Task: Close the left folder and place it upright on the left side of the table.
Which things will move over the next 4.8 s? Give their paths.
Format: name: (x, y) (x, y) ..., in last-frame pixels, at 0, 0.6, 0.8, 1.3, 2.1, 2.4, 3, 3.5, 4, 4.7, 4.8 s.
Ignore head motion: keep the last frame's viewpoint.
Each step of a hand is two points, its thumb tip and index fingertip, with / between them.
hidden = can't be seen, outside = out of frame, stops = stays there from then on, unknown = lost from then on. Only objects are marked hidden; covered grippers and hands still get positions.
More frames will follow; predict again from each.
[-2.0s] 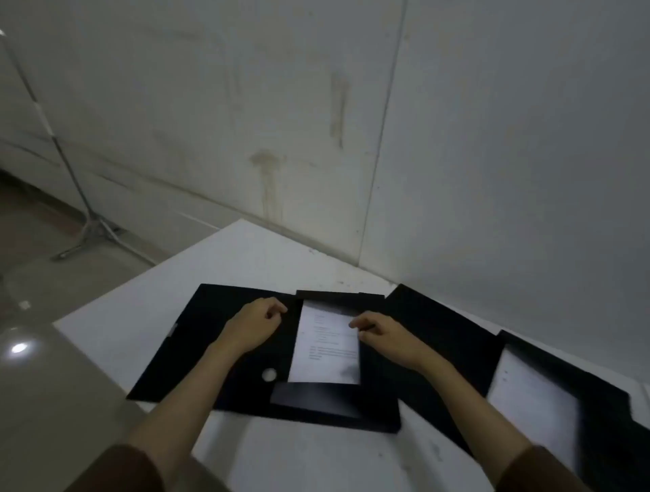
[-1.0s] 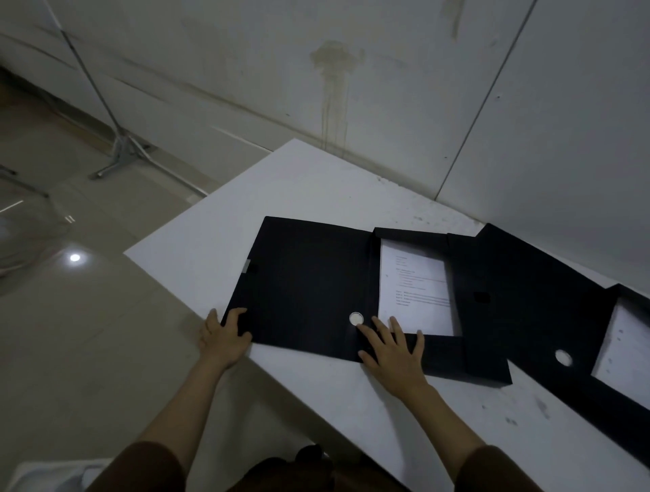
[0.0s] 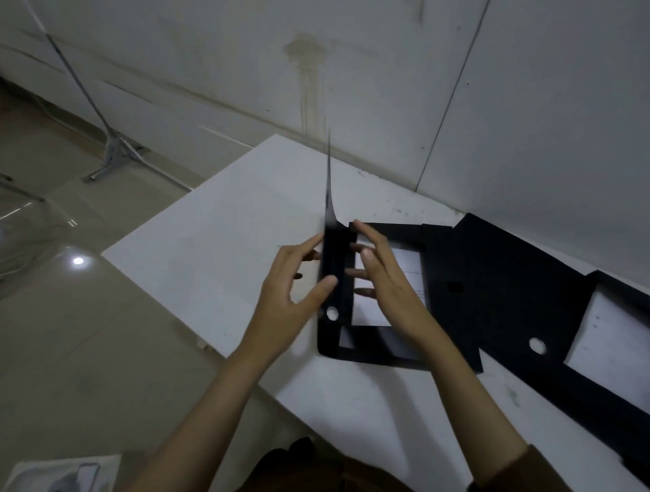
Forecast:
black box folder with white label: (374, 289) (405, 290) (397, 295) (394, 296) (380, 259) (345, 206) (266, 157) (263, 127) (276, 113) (281, 107) (280, 106)
left hand: (331, 274)/(326, 234) (395, 323)/(395, 290) (395, 329)/(395, 295) (387, 310)/(380, 280) (337, 250)/(317, 247) (297, 210)/(282, 196) (208, 168)/(184, 134) (215, 146)/(196, 116) (242, 135)/(223, 112) (253, 119)/(229, 98) (253, 115)/(225, 92)
right hand: (362, 250)/(352, 221) (471, 327)/(480, 291) (464, 344)/(472, 314) (457, 343)/(465, 309) (432, 302)/(452, 267) (386, 246)/(406, 220) (289, 164)/(313, 151) (223, 162)/(248, 125) (244, 152)/(265, 117) (254, 140)/(278, 119) (255, 137)/(280, 117)

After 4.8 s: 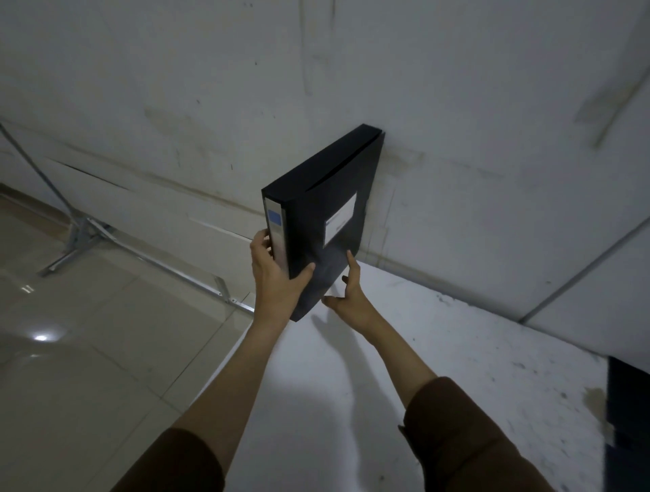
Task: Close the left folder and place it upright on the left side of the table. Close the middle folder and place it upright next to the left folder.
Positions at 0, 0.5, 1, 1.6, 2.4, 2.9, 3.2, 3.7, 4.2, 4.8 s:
black box folder with white label: (322, 216) (326, 232) stops
black box folder with white label: (630, 431) (630, 431) (630, 431) (630, 431) outside outside outside outside outside outside
left hand: (315, 266)/(269, 233) (359, 312)/(355, 298) outside outside outside/(584, 482) outside outside outside outside outside
right hand: (317, 293)/(345, 253) (409, 338)/(405, 309) outside outside outside outside outside outside outside outside

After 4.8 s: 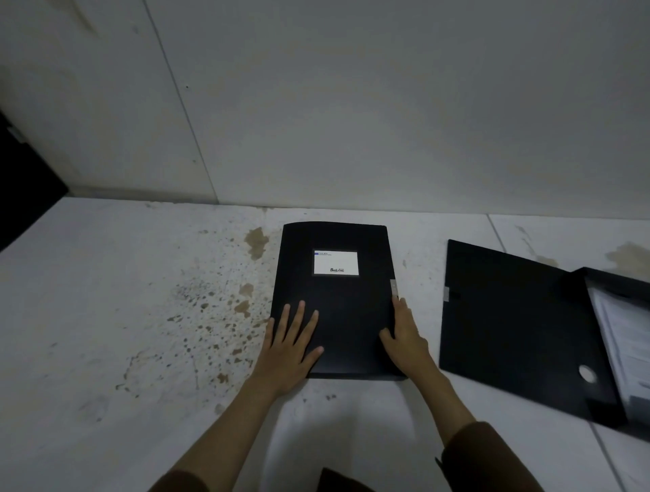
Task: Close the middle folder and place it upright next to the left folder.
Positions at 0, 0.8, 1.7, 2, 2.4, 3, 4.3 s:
black box folder with white label: (337, 301) (339, 301) (186, 233) (25, 217) outside outside outside
left hand: (319, 344)/(304, 306) (307, 324)/(283, 292) (102, 239)/(90, 229) outside outside outside (84, 233)/(101, 226)
right hand: (382, 328)/(395, 295) (361, 307)/(387, 277) (251, 254)/(269, 218) (105, 230)/(134, 189) outside outside (104, 233)/(99, 222)

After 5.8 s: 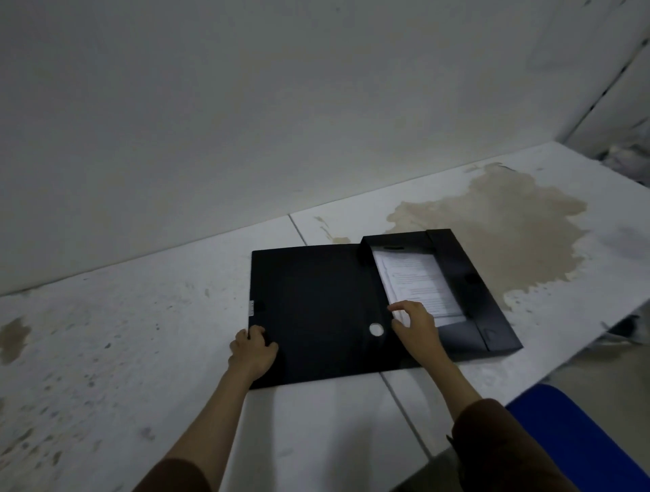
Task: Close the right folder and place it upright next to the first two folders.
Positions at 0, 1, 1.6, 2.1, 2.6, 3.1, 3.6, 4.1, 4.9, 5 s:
black box folder with white label: (371, 309) (383, 300) (430, 297) (416, 287) (404, 295) (404, 297) (405, 302) (360, 300) (8, 417) outside
left hand: (272, 341)/(260, 328) (252, 319)/(247, 307) (364, 260)/(378, 241) (386, 307)/(370, 278) (390, 326)/(372, 292) (393, 327)/(371, 289) (378, 306)/(353, 304) (318, 318)/(287, 303) outside outside
right hand: (396, 321)/(391, 312) (389, 366)/(390, 323) (417, 233)/(404, 214) (469, 282)/(458, 248) (454, 315)/(455, 289) (426, 296)/(445, 272) (435, 292)/(453, 282) (401, 292)/(402, 281) (123, 340)/(128, 305) (36, 378)/(47, 332)

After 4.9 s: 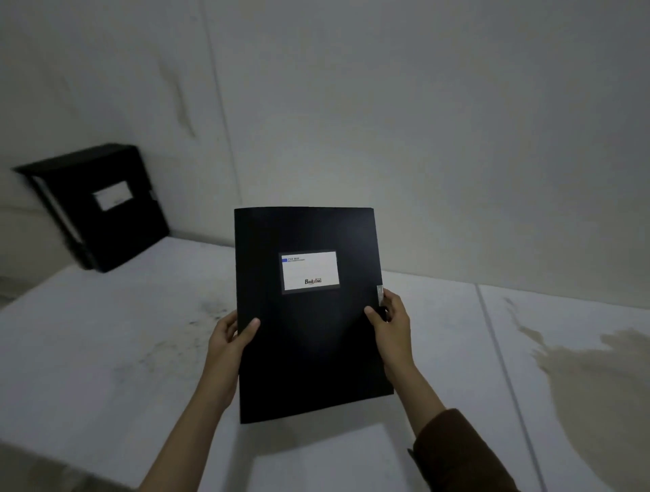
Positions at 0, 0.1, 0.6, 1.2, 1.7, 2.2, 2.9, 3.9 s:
black box folder with white label: (312, 311) (260, 304) (128, 283) (96, 226) (119, 220) (128, 214) (119, 198) (106, 190)
left hand: (249, 319)/(242, 309) (199, 317)/(191, 306) (58, 305)/(48, 297) (43, 238)/(23, 225) (81, 238)/(64, 227) (103, 246)/(84, 239) (104, 232)/(70, 218) (99, 212)/(69, 205)
right hand: (362, 307)/(370, 288) (317, 301)/(328, 281) (184, 272)/(199, 251) (149, 222)/(160, 213) (162, 217)/(173, 212) (159, 215)/(171, 205) (130, 208)/(150, 205) (120, 187)/(135, 185)

